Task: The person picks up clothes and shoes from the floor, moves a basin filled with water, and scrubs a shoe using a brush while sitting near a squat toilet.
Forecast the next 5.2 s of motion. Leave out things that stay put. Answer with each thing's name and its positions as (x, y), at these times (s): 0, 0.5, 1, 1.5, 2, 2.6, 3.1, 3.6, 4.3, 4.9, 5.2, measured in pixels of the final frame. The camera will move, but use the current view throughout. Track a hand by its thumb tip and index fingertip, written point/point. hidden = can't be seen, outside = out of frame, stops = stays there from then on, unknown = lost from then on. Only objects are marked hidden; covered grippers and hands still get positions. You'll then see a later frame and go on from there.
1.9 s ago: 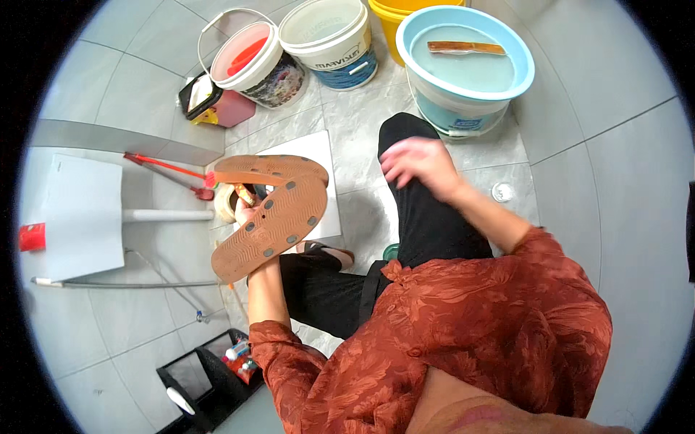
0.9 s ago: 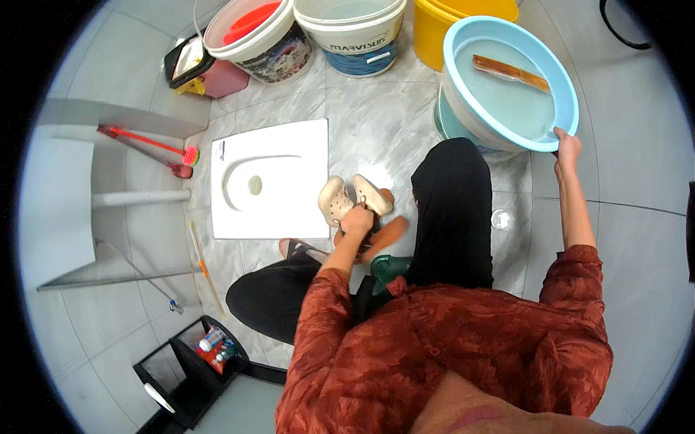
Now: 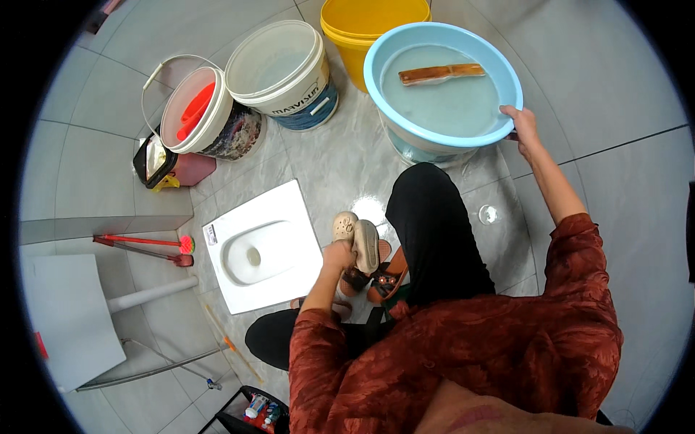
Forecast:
light blue plastic basin: (443, 85) (439, 89) (440, 90) (447, 88) (402, 94) (301, 201) (302, 212) (301, 193) (289, 183) (287, 195) (287, 195)
beige clog: (344, 228) (343, 237) (342, 248) stops
white and green bucket: (424, 150) (424, 150) (424, 150) (424, 150) (424, 150) (424, 150) (424, 150) (424, 150) (448, 87) (485, 91) (472, 148)
left hand: (352, 246)/(346, 247) (392, 111)/(388, 120) (388, 116)/(389, 120) (395, 114)/(395, 114) (337, 127)/(339, 129) (273, 246)/(270, 247) (295, 260)/(289, 259) (293, 235)/(290, 230) (284, 214)/(282, 214) (262, 242)/(272, 242) outside
right hand: (501, 112)/(500, 110) (504, 101)/(501, 93) (505, 97)/(499, 83) (515, 99)/(507, 84) (484, 86)/(476, 75) (362, 160)/(354, 148) (341, 179)/(336, 174) (345, 163)/(347, 159) (405, 122)/(392, 108) (442, 115)/(434, 106) (398, 147)/(395, 145)

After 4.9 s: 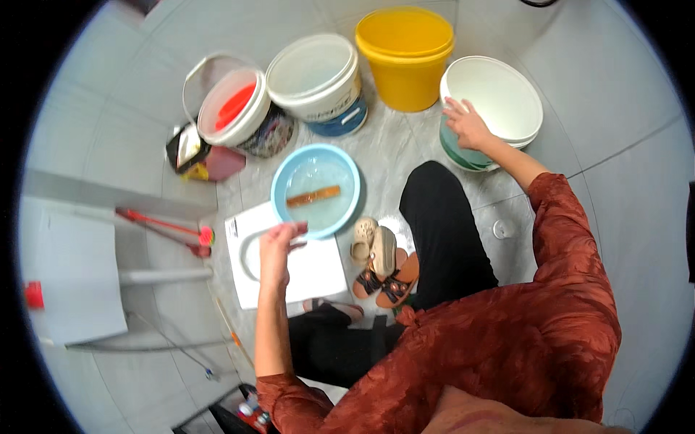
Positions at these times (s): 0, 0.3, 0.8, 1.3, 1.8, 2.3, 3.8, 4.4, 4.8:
beige clog: (383, 252) (383, 252) (383, 252) (383, 252) (383, 252) (383, 252) (383, 252) (383, 240) (395, 233)
white and green bucket: (490, 112) (480, 139) stops
left hand: (291, 227)/(300, 230) (313, 425)/(313, 425) outside outside outside outside (369, 386)/(364, 391) (330, 321)/(337, 321) (264, 270)/(274, 267)
right hand: (459, 134)/(452, 126) (418, 161)/(415, 159) (417, 164)/(410, 166) (413, 140)/(406, 140) (435, 236)/(431, 217) (451, 233)/(452, 226) (359, 246)/(365, 243) (378, 266)/(370, 262) (399, 261)/(387, 260)

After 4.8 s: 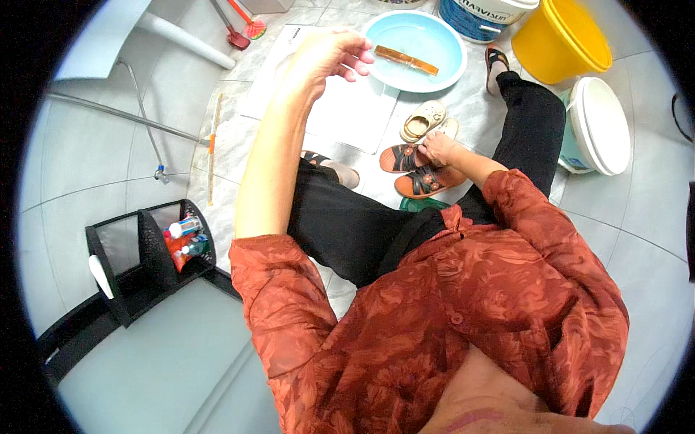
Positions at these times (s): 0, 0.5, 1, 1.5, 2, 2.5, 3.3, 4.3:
wooden scrub brush: (407, 61) (407, 61) (411, 75) (413, 84) (405, 79) (326, 142) (367, 114) (329, 128)
beige clog: (444, 131) (413, 116) (380, 103) (344, 98) (331, 121) (330, 124) (342, 112) (328, 112)
left hand: (362, 37)/(367, 47) (381, 62)/(378, 67) (357, 73)/(367, 84) (314, 102)/(325, 108) (309, 135)/(316, 131) (303, 144)/(312, 143) (317, 127)/(326, 128) (311, 128)/(318, 130)
right hand: (434, 155)/(422, 146) (426, 87)/(407, 86) (373, 76)/(351, 77) (405, 76)/(404, 65) (405, 84)/(402, 69) (339, 144)/(331, 132) (359, 119)/(357, 112) (339, 119)/(340, 120)

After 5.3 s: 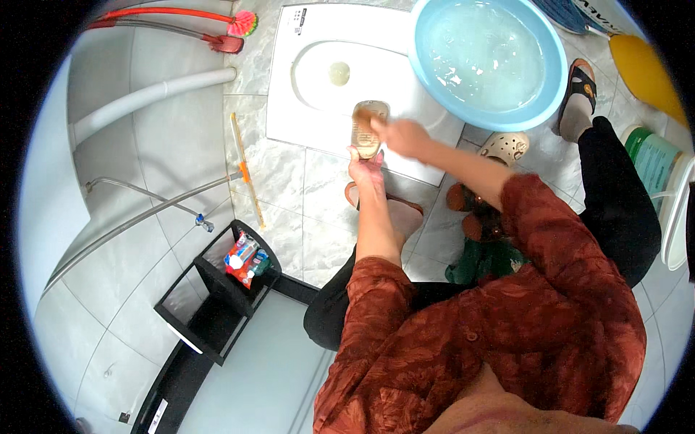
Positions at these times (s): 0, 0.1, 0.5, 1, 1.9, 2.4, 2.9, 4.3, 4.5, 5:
wooden scrub brush: (370, 119) (365, 136) (383, 126) (379, 134) (378, 116) (472, 61) (365, 126) (416, 93) (367, 139) (389, 115)
beige clog: (368, 128) (364, 122) (364, 124) (368, 127) (379, 117) (376, 118) (372, 114) (383, 115) (371, 118) (365, 105)
left hand: (345, 144)/(359, 138) (340, 146)/(354, 139) (334, 140)/(347, 135) (336, 138)/(350, 141) (347, 130)/(361, 136) (344, 124)/(362, 118) (342, 128)/(354, 121) (352, 126)/(367, 121) (344, 130)/(356, 125) (352, 105)/(361, 102)
right hand: (377, 127)/(378, 121) (374, 144)/(372, 134) (396, 137)/(385, 122) (392, 147)/(381, 132) (389, 135)/(386, 122) (468, 69)/(470, 56) (377, 139)/(370, 120) (403, 108)/(406, 106) (378, 147)/(376, 136) (399, 144)/(394, 118)

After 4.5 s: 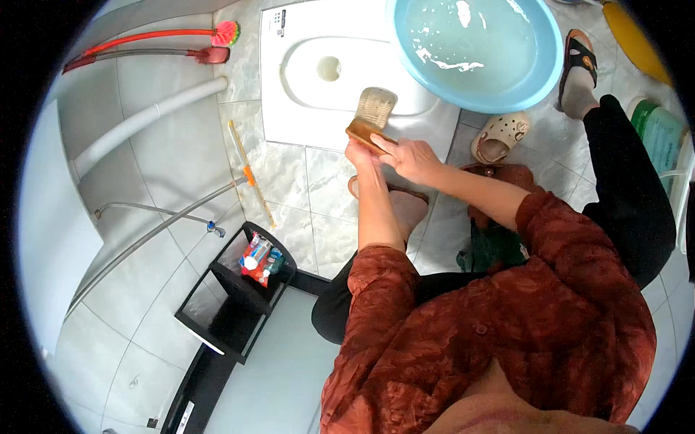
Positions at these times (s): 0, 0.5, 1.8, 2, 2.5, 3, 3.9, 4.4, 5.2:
wooden scrub brush: (369, 137) (388, 112) (377, 140) (377, 161) (379, 110) (398, 83) (401, 83) (404, 137) (412, 99)
beige clog: (372, 114) (365, 103) (371, 124) (372, 132) (375, 131) (386, 122) (393, 123) stops
left hand: (347, 128)/(359, 122) (352, 103)/(361, 99) (343, 143)/(359, 131) (343, 150)/(361, 140) (360, 139)/(367, 139) (376, 128)/(370, 126) (383, 131)/(379, 130) (399, 147)/(367, 133) (409, 150)/(373, 140)
right hand: (381, 144)/(378, 132) (401, 140)/(394, 114) (391, 155)/(379, 137) (394, 173)/(380, 157) (391, 125)/(384, 109) (403, 103)/(401, 93) (409, 105)/(403, 89) (413, 158)/(406, 138) (421, 124)/(416, 109)

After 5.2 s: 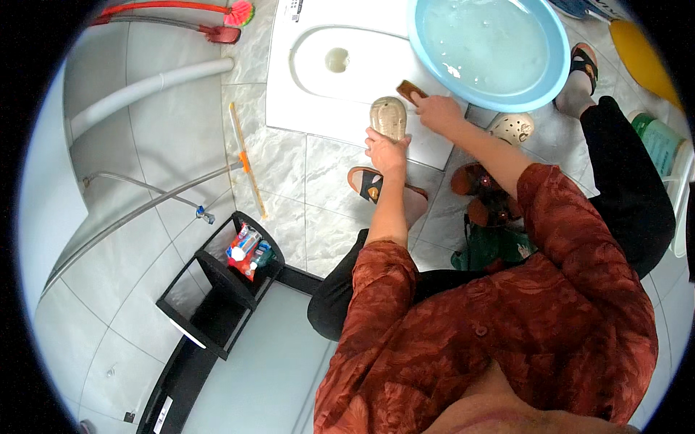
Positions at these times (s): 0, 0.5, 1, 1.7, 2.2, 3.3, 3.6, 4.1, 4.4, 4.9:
wooden scrub brush: (412, 93) (400, 108) (425, 39) (391, 117) (386, 130) (401, 101) (394, 94) (397, 93) (398, 105) (401, 89)
left hand: (405, 144)/(370, 133) (405, 144)/(375, 139) (404, 141)/(369, 135) (395, 142)/(367, 136) (389, 144)/(366, 137) (403, 143)/(373, 130) (391, 143)/(366, 120) (384, 147)/(367, 123) (382, 140)/(365, 122) (389, 133)/(370, 118)
right hand: (420, 118)/(414, 103) (410, 124)/(407, 110) (428, 65)/(430, 46) (401, 137)/(392, 117) (397, 142)/(389, 125) (412, 116)/(403, 105) (407, 113)/(397, 97) (407, 114)/(402, 100) (410, 126)/(406, 113) (409, 106)/(404, 92)

